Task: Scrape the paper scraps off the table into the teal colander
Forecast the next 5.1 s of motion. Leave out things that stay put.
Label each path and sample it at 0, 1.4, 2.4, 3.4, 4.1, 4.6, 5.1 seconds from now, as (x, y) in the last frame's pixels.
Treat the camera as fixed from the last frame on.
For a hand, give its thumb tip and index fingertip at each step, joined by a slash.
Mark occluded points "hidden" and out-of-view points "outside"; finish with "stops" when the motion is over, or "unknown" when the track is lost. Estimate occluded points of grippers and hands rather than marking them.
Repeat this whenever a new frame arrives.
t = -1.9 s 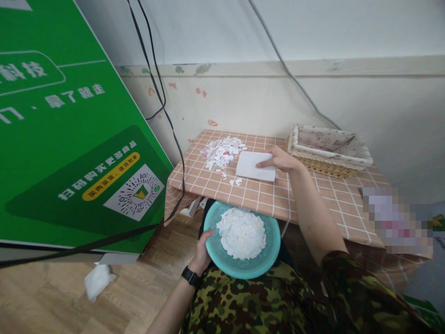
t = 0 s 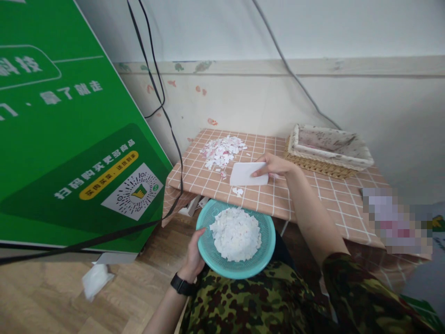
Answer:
teal plastic colander: (236, 238) (231, 239) (227, 237) (226, 237) (221, 235) (215, 232) (215, 232)
white plastic scraper: (249, 173) (245, 169) (240, 171) (242, 177) (237, 175) (236, 179) (238, 181)
left hand: (206, 230)/(213, 227) (200, 227)/(207, 225) (197, 227)/(203, 224) (196, 227)/(202, 224) (192, 226)/(197, 223) (186, 226)/(192, 222) (186, 226)/(190, 224)
right hand: (256, 177)/(256, 175) (249, 170)/(251, 169) (244, 171)/(242, 169) (246, 177)/(246, 175) (242, 175)/(242, 173) (240, 179)/(240, 178) (242, 181)/(248, 183)

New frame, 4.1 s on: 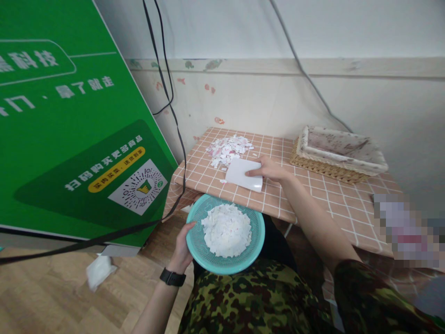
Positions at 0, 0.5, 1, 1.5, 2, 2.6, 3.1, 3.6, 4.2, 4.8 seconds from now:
teal plastic colander: (225, 234) (219, 230) (219, 230) (219, 230) (219, 231) (219, 230) (218, 229) (218, 229) (217, 229) (224, 231)
white plastic scraper: (244, 174) (243, 178) (245, 180) (242, 179) (242, 179) (245, 178) (241, 178) (238, 178) (225, 191) (220, 184)
right hand: (250, 174)/(249, 172) (247, 178)/(247, 177) (249, 181)/(256, 183) (247, 178)/(252, 180) (247, 178)/(252, 182) (249, 177)/(254, 180) (246, 177)/(251, 181) (243, 178)/(247, 182) (231, 196)/(226, 193) (233, 195)/(229, 192)

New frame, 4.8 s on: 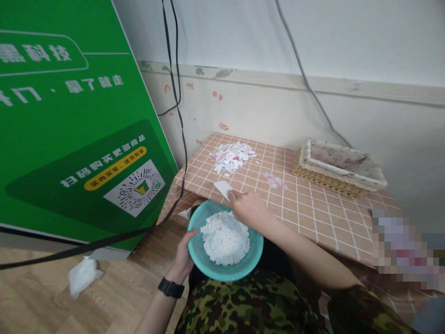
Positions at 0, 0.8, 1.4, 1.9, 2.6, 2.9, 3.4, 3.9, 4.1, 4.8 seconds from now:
teal plastic colander: (225, 239) (234, 247) (234, 244) (234, 243) (228, 239) (223, 237) (224, 239) (231, 244) stops
white plastic scraper: (225, 190) (280, 175) (252, 166) (234, 169) (248, 179) (243, 192) (235, 163) (234, 164) (236, 169) (247, 174)
left hand: (199, 232)/(202, 231) (207, 236)/(209, 235) (208, 235)/(211, 235) (207, 235)/(212, 235) (201, 229)/(206, 229) (196, 227)/(200, 225) (197, 229)/(201, 227) (204, 233)/(208, 233) stops
right hand: (237, 202)/(232, 198) (284, 176)/(284, 180) (257, 169)/(258, 174) (242, 172)/(242, 173) (253, 183)/(254, 187) (247, 196)/(239, 193) (242, 168)/(243, 171) (240, 166)/(245, 168) (242, 169)/(246, 171) (252, 177)/(256, 180)

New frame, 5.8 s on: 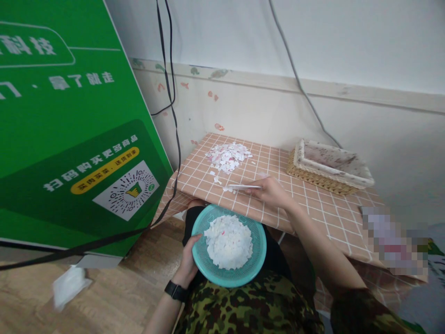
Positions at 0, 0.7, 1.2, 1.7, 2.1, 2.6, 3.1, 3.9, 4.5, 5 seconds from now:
teal plastic colander: (229, 246) (221, 241) (220, 239) (221, 240) (220, 241) (216, 241) (215, 240) (213, 238) (204, 234) (204, 233)
white plastic scraper: (244, 187) (245, 188) (244, 191) (242, 198) (237, 183) (229, 175) (223, 174) (230, 183) (225, 188) (214, 197)
left hand: (201, 236)/(205, 236) (193, 232)/(198, 229) (192, 229)/(198, 226) (193, 230)/(197, 226) (192, 229)/(197, 225) (188, 230)/(192, 228) (187, 230)/(192, 228) (186, 230)/(189, 227) (176, 224)/(180, 222) (176, 222)/(180, 221)
right hand: (249, 190)/(243, 189) (249, 192)/(243, 190) (249, 195)/(242, 195) (247, 205)/(239, 198) (244, 187)/(243, 193) (236, 178)/(238, 181) (231, 175)/(229, 175) (236, 185)/(242, 191) (229, 188)/(231, 193) (221, 202)/(218, 206)

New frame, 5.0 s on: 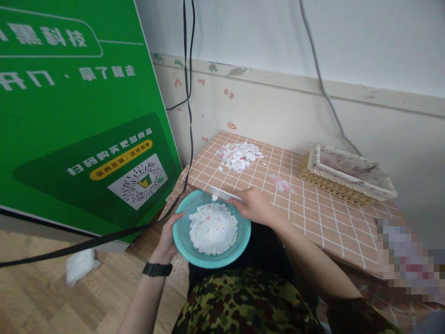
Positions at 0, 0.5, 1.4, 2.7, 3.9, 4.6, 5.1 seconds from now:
teal plastic colander: (211, 229) (212, 231) (212, 231) (220, 236) (237, 250) (234, 241) (231, 237)
white plastic scraper: (225, 194) (248, 172) (244, 170) (241, 179) (272, 173) (284, 176) (257, 168)
left hand: (185, 216)/(189, 214) (186, 218)/(190, 214) (187, 218)/(190, 217) (195, 222)/(199, 222) (211, 236)/(215, 236) (210, 228)/(215, 225) (204, 225)/(208, 223)
right hand: (232, 200)/(229, 204) (254, 174)/(258, 181) (250, 173)/(252, 178) (251, 183)/(243, 182) (278, 174)/(276, 166) (288, 177)/(288, 169) (265, 173)/(257, 165)

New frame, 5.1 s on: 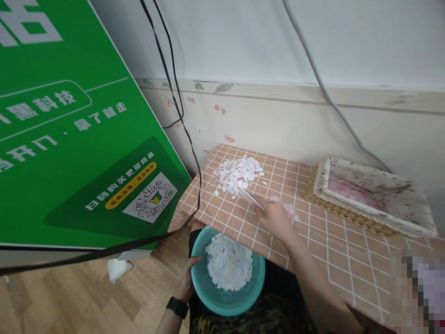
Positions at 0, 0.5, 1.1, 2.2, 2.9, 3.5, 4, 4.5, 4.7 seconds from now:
white plastic scraper: (251, 199) (248, 196) (244, 184) (248, 188) (256, 194) (258, 197) (256, 192) (252, 197) (256, 193)
right hand: (259, 206)/(251, 195) (257, 198)/(250, 193) (252, 185)/(253, 186) (257, 188)/(258, 188) (263, 193)/(260, 191) (264, 194)/(262, 193) (262, 192)/(261, 191) (258, 196)/(254, 193) (263, 195)/(261, 194)

